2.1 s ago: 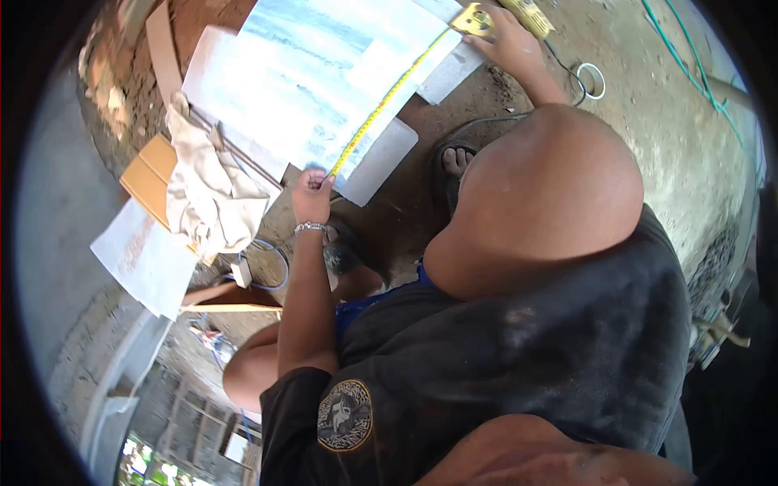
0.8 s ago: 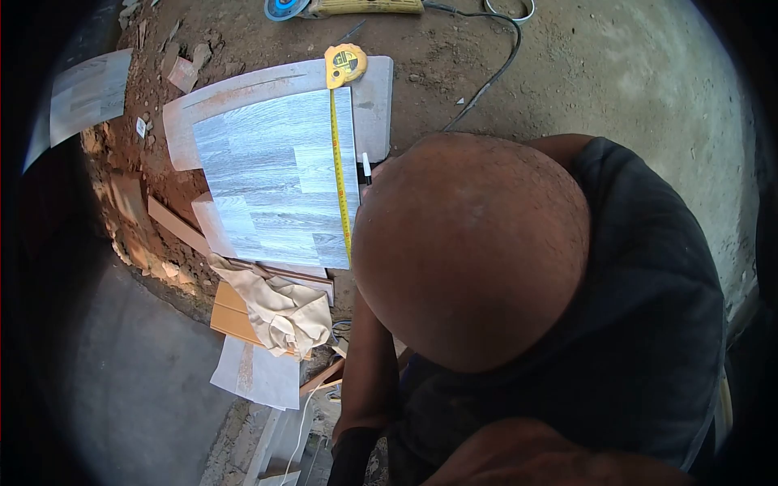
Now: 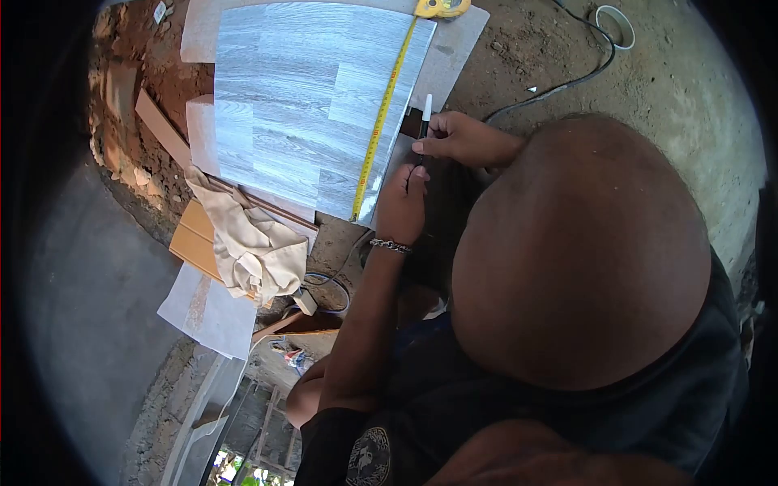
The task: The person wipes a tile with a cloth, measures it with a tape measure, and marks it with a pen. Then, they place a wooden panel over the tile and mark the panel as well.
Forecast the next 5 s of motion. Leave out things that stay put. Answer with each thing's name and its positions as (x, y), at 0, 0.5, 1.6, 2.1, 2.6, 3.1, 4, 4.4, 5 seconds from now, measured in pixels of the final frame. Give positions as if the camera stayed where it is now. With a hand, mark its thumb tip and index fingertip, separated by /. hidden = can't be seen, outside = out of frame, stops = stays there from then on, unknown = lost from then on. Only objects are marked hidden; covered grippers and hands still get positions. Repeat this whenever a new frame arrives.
black marker pen: (424, 125) (431, 156) (393, 109) (389, 125) (389, 126) (388, 128) (390, 126) (391, 126) (457, 192)
white marker cap: hidden (410, 179) (342, 181) (332, 178) (332, 179) (332, 179) (332, 178) (332, 176) (305, 171)
left hand: (420, 168)/(422, 179) (411, 187)/(404, 180) (359, 189)/(342, 187) (351, 182)/(344, 184) (351, 183)/(344, 186) (350, 184)/(345, 184) (351, 183)/(344, 183) (353, 182)/(345, 183) (334, 173)/(314, 176)
right hand: (415, 141)/(428, 147) (419, 160)/(444, 186) (385, 135)/(383, 128) (379, 148)/(383, 139) (379, 147)/(386, 139) (378, 149)/(384, 141) (380, 148)/(383, 139) (381, 149)/(386, 140) (443, 193)/(432, 191)

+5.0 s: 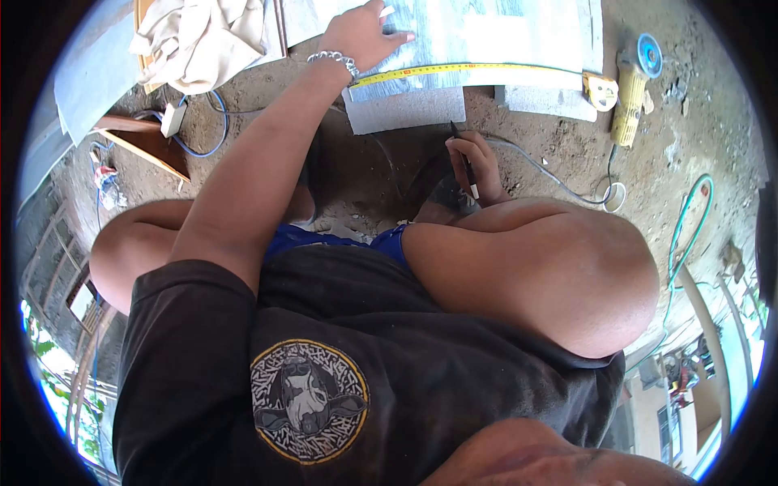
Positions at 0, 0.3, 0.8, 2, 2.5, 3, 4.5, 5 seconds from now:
black marker pen: (467, 164) (456, 162) (485, 106) (538, 88) (531, 85) stops
white marker cap: (387, 11) hidden hidden (324, 64) (332, 63) stops
left hand: (408, 43)/(380, 21) (408, 28)/(371, 13) (410, 20)/(369, 25) (358, 89)/(328, 76) stops
right hand: (451, 151)/(453, 143) (437, 151)/(437, 142) (469, 117)/(476, 128) (508, 80)/(516, 83) (502, 77)/(509, 80) stops

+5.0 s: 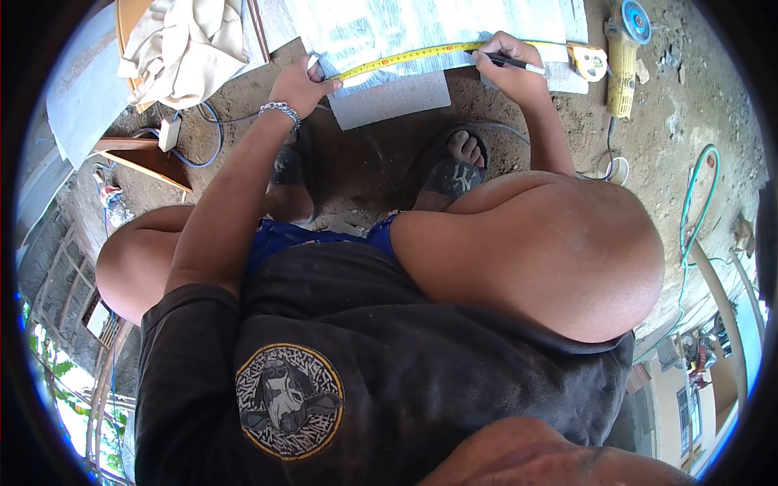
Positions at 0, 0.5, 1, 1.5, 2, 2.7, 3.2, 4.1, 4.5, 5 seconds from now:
black marker pen: (507, 61) (507, 61) (502, 67) (482, 67) (482, 67) (512, 62) (509, 62) (509, 62) (583, 84) (600, 80)
right hand: (476, 55)/(484, 57) (475, 55)/(484, 58) (467, 62)/(476, 64) (453, 65)/(458, 63) (452, 63)/(459, 63) (480, 57)/(490, 60) (477, 58)/(485, 59) (478, 58)/(486, 59) (560, 54)/(579, 49) (576, 65)/(600, 51)

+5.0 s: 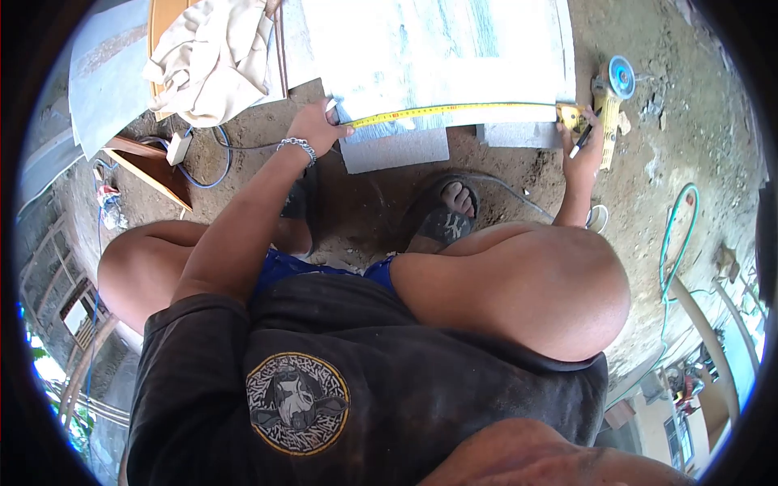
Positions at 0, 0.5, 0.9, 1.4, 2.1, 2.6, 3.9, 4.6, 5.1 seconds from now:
yellow tape measure: (570, 117) (570, 116) (570, 115) (569, 115) (568, 116) (569, 115) outside outside outside
black marker pen: (582, 137) (583, 132) (583, 134) (581, 135) (581, 133) (581, 133) outside outside outside
white marker cap: (332, 104) (332, 105) (332, 105) (331, 105) (349, 107) (351, 105) outside outside outside
left hand: (349, 132)/(333, 110) (349, 132)/(332, 107) (350, 133)/(334, 112) (348, 132)/(332, 103) (351, 124)/(344, 117) (349, 121)/(347, 111) outside outside outside
right hand: (563, 124)/(585, 110) (560, 123)/(580, 110) (561, 123)/(580, 112) (559, 124)/(579, 112) (562, 123)/(581, 111) (560, 124)/(578, 113) outside outside outside

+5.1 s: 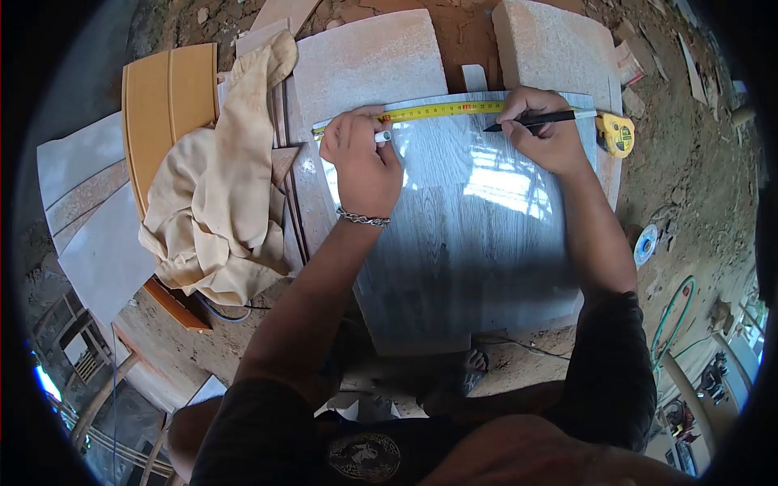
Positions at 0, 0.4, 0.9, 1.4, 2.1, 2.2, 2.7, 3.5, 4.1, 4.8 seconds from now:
black marker pen: (541, 119) (518, 136) (509, 134) (513, 137) (507, 136) (507, 136) (507, 137) (543, 150) (543, 139) (536, 137)
white marker cap: (383, 136) (382, 140) (382, 140) (391, 138) (410, 148) (409, 148) (408, 147) (418, 159) (427, 178) (427, 180)
left hand: (381, 137)/(381, 129) (377, 142)/(380, 130) (376, 150)/(381, 129) (380, 148)/(387, 130) (415, 142)/(404, 138) (420, 142)/(400, 137) (419, 142)/(401, 137) (426, 145)/(407, 143) (454, 171)/(419, 175) (455, 171)/(417, 177)
right hand: (505, 127)/(507, 126) (485, 137)/(489, 127) (474, 133)/(488, 130) (474, 134)/(488, 131) (475, 132)/(483, 128) (474, 133)/(483, 127) (475, 133)/(485, 128) (508, 142)/(519, 137) (511, 134)/(522, 128) (506, 134)/(515, 127)

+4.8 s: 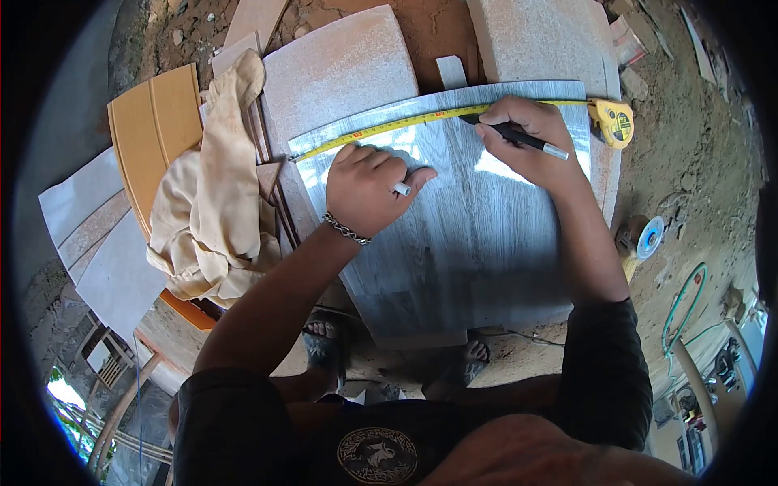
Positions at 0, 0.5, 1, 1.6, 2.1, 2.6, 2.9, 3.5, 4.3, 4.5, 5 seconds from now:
yellow tape measure: (613, 123) (613, 123) (613, 123) (612, 145) (477, 370) (426, 357) (432, 351) (429, 342) (403, 336) (403, 331) (401, 321)
black marker pen: (515, 136) (516, 137) (549, 141) (612, 174) (499, 381) (455, 373) (461, 371) (459, 360) (438, 352) (437, 346) (435, 333)
white marker cap: (401, 188) (402, 189) (403, 186) (409, 195) outside outside outside outside outside stops
left hand: (431, 176)/(390, 187) (430, 177)/(391, 186) (433, 176)/(397, 182) (428, 203)/(397, 196) outside outside outside outside outside stops
right hand: (482, 134)/(491, 126) (481, 133)/(496, 128) (515, 138)/(523, 125) (609, 177)/(614, 165) (476, 388)/(502, 364) (443, 371)/(452, 365) (454, 367)/(463, 365) (453, 356)/(465, 354) (424, 348)/(438, 341) (422, 344)/(440, 333) (422, 333)/(448, 321)

